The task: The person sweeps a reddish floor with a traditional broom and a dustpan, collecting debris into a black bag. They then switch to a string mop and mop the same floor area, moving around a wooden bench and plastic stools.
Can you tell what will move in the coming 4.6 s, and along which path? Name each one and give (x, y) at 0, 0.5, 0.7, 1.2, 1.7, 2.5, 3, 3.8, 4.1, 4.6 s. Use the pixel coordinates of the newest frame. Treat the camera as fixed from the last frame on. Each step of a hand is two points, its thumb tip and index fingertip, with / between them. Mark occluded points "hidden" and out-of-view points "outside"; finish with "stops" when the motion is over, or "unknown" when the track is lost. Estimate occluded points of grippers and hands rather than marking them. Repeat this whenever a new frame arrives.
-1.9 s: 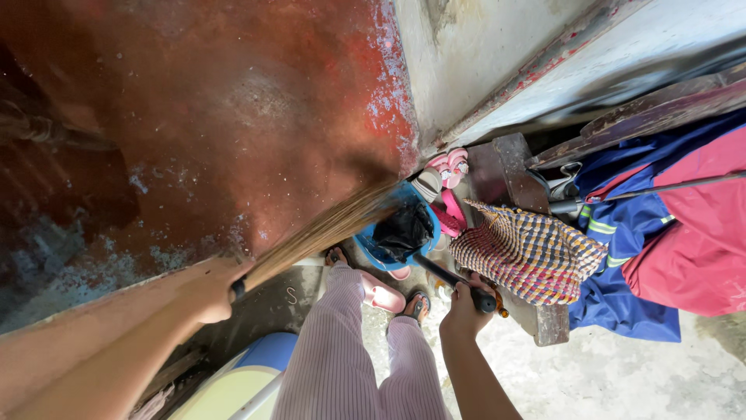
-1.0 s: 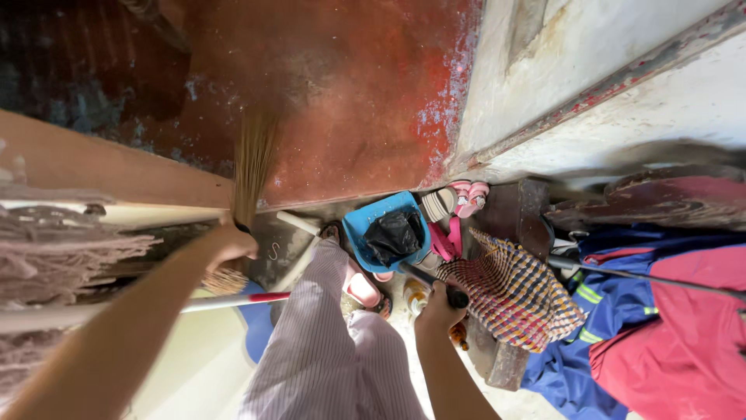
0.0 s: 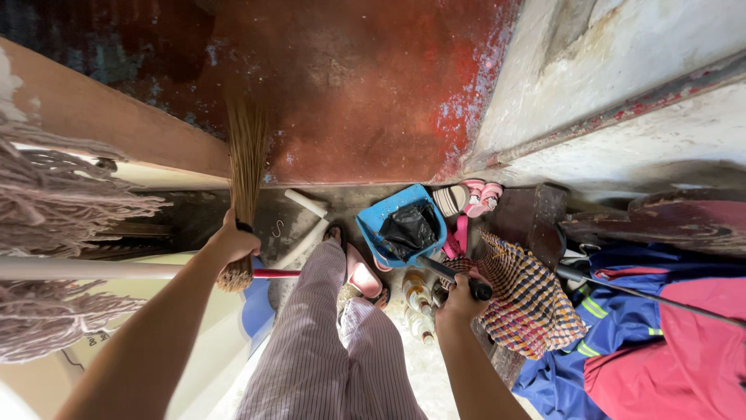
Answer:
straw stick broom: (245, 187) (299, 190) (338, 218) (354, 196) (260, 258) (297, 275) (310, 266) (370, 225) (425, 263) (460, 232)
blue long-handled dustpan: (406, 254) (406, 254) (405, 254) (404, 254) (397, 258) (404, 258) (406, 259) (405, 258) (429, 260) (424, 282)
black plastic bag: (409, 229) (411, 229) (408, 228) (410, 230) (394, 238) (401, 238) (417, 244) (453, 280) (482, 309) (471, 393)
left hand: (255, 258)/(236, 209) (262, 264)/(268, 213) (293, 279)/(311, 229) (307, 259)/(328, 207) (297, 317)/(268, 291) (254, 367)/(255, 298) (260, 350)/(276, 280) (379, 303)/(383, 266) (430, 322)/(468, 267) (480, 330)/(489, 252)
right hand: (459, 275)/(473, 276) (461, 275)/(474, 274) (462, 275)/(475, 274) (466, 285)/(482, 285) (448, 287)/(464, 284) (454, 279)/(468, 276) (463, 294)/(478, 291) (529, 337)/(547, 334) (637, 367)/(658, 365) outside

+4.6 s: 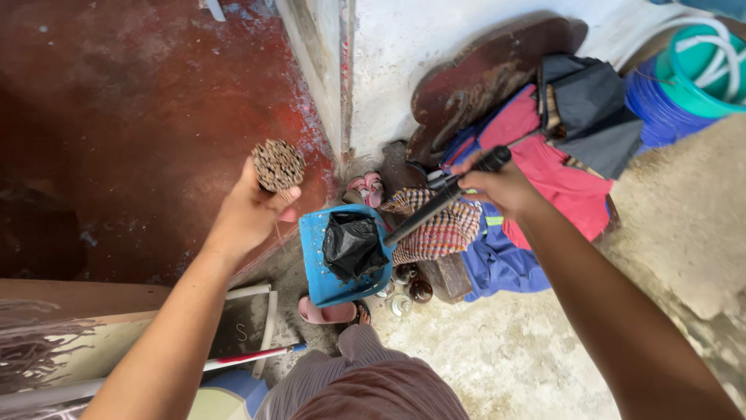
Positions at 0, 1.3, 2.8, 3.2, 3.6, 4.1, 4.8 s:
straw stick broom: (277, 169) (626, 287) (581, 266) (584, 275) (584, 275) hidden hidden
blue long-handled dustpan: (361, 262) (506, 343) (550, 291) (548, 295) (548, 295) hidden hidden
black plastic bag: (352, 245) (590, 391) (620, 261) (621, 259) hidden hidden hidden
string mop with red and white handle: (70, 393) (70, 393) (70, 393) (70, 393) (70, 393) (70, 393) (37, 356)
left hand: (299, 192)/(280, 158) (735, 284)/(719, 225) (617, 242)/(591, 223) (594, 220)/(576, 191) (532, 218)/(500, 186) (299, 333)/(284, 313) outside
right hand: (464, 182)/(465, 170) outside (622, 267)/(621, 248) (623, 244)/(634, 220) (566, 216)/(575, 182) (417, 237)/(397, 208) (10, 400)/outside

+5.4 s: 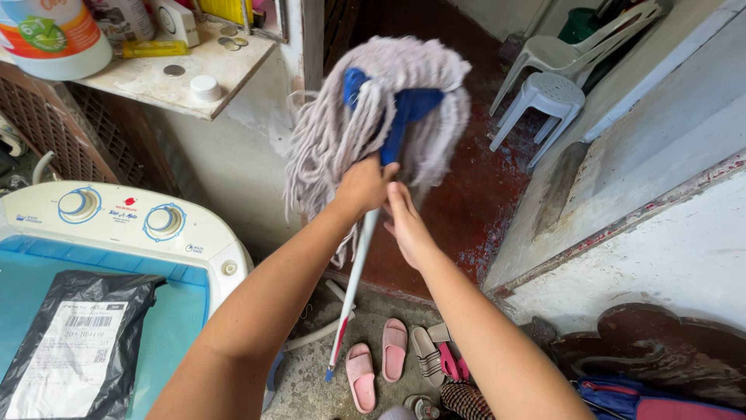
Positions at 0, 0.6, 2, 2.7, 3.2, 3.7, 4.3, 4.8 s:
string mop with red and white handle: (372, 216) (409, 182) (452, 30) outside outside outside outside outside
left hand: (395, 167)/(378, 164) (450, 105)/(436, 111) outside outside outside outside outside outside
right hand: (395, 188)/(392, 180) (427, 148)/(418, 148) (448, 7)/(448, 8) outside outside outside outside outside

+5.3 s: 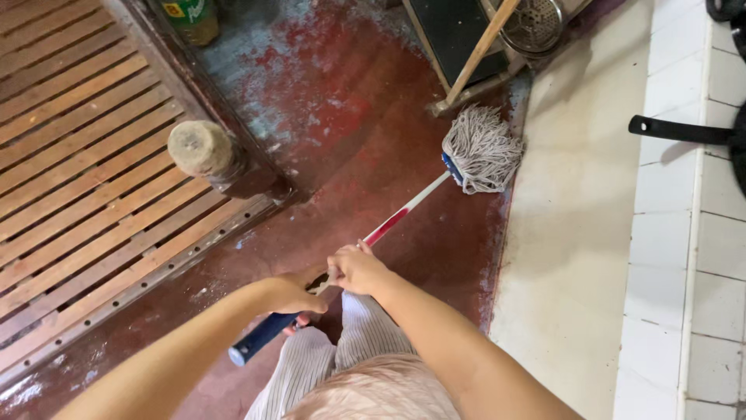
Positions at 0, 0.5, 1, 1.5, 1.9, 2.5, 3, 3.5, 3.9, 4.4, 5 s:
string mop with red and white handle: (402, 212) (349, 248) (446, 188) (421, 193) (417, 193) (376, 235) (434, 192) (385, 238) (391, 220) (431, 215) (347, 287)
left hand: (319, 308)/(323, 273) (190, 382)/(200, 338) (398, 277)/(391, 254) (322, 318)/(319, 297) (336, 299)/(340, 281) (229, 397)/(236, 356) (352, 257)/(358, 236) (265, 384)/(269, 358) (265, 339)/(272, 309) (367, 331)/(359, 305) outside
right hand: (334, 285)/(330, 267) (267, 306)/(268, 296) (410, 237)/(404, 225) (346, 283)/(345, 263) (346, 269)/(356, 260) (279, 328)/(287, 319) (364, 235)/(367, 224) (303, 321)/(308, 312) (300, 285)/(315, 277) (366, 272)/(370, 268) (310, 381)/(308, 374)

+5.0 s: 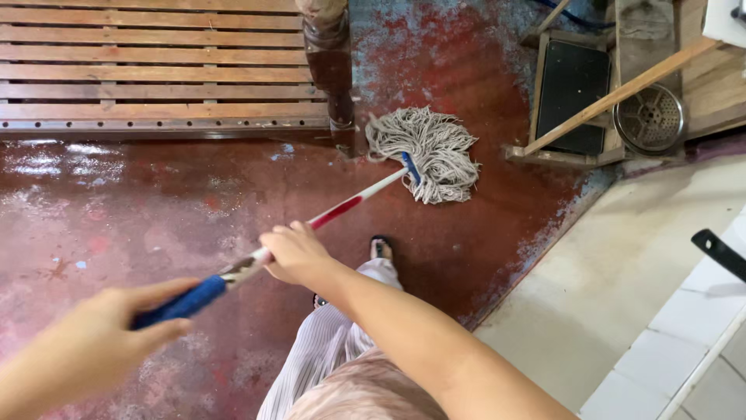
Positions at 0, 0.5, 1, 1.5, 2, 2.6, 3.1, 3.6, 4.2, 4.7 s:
string mop with red and white handle: (352, 202) (458, 120) (488, 84) (421, 128) (494, 53) (399, 128) (436, 55) (394, 166) (471, 97) (412, 164)
left hand: (181, 333)/(196, 294) (391, 208)/(379, 185) (441, 188)/(427, 171) (349, 261)/(334, 244) (479, 141)/(462, 129) (380, 266)/(370, 257) (436, 157)/(422, 150) (330, 330)/(317, 306) (466, 207)/(453, 188) (297, 298)/(252, 256)
right hand: (268, 262)/(270, 256) (397, 184)/(400, 180) (436, 160)/(439, 161) (366, 213)/(371, 208) (462, 143)/(462, 107) (370, 217)/(368, 206) (431, 151)/(419, 137) (343, 273)/(343, 267) (450, 178)/(447, 175) (333, 252)/(335, 246)

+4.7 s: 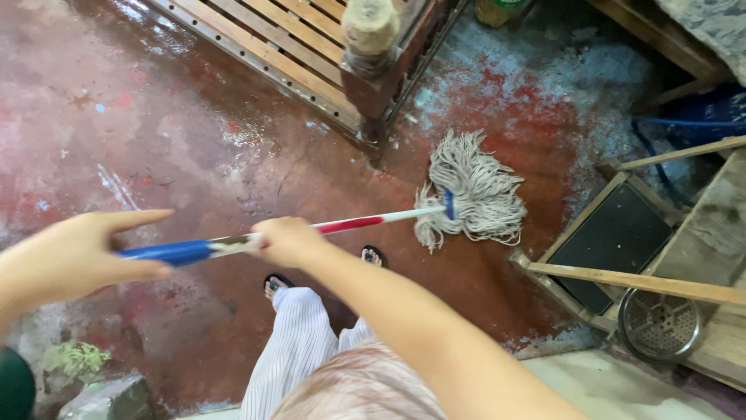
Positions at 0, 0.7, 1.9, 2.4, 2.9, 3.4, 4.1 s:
string mop with red and white handle: (373, 220) (231, 226) (206, 132) (56, 66) (107, 159) outside (53, 250)
left hand: (156, 279)/(156, 212) outside/(11, 235) (48, 102)/(77, 101) outside outside outside outside
right hand: (247, 251)/(257, 246) (129, 250)/(133, 243) (189, 147)/(199, 151) (25, 19)/(56, 38) (116, 156)/(125, 160) outside (77, 187)/(94, 201)

